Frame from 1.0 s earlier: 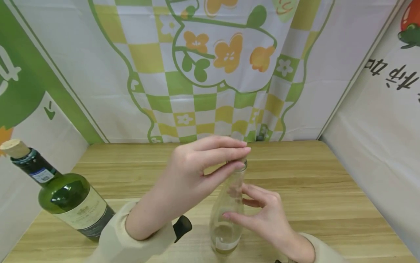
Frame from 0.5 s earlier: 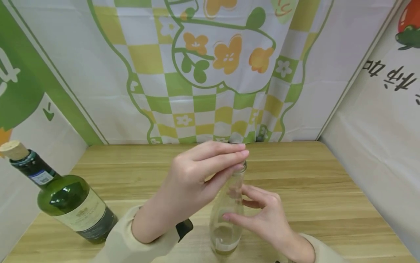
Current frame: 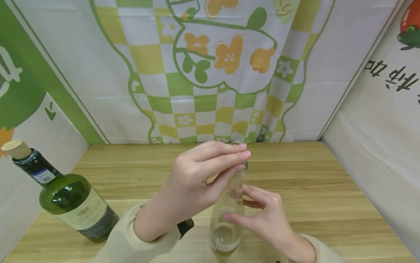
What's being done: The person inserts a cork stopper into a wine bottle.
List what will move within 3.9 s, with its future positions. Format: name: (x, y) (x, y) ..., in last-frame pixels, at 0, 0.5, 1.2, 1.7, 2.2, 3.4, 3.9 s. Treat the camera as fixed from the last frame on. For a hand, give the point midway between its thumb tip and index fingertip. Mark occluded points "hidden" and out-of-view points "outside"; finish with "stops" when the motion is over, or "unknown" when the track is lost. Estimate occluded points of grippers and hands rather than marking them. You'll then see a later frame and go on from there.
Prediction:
clear glass wine bottle: (229, 210) (228, 210) (229, 208) (228, 208) (200, 198) (132, 149) hidden
cork stopper: (239, 159) (239, 158) (237, 157) (237, 157) (202, 143) (113, 95) hidden
left hand: (240, 161) (236, 160) (216, 199) (217, 217) (191, 209) (124, 160) unknown
right hand: (221, 199) (221, 200) (221, 199) (219, 200) (191, 189) (120, 140) unknown

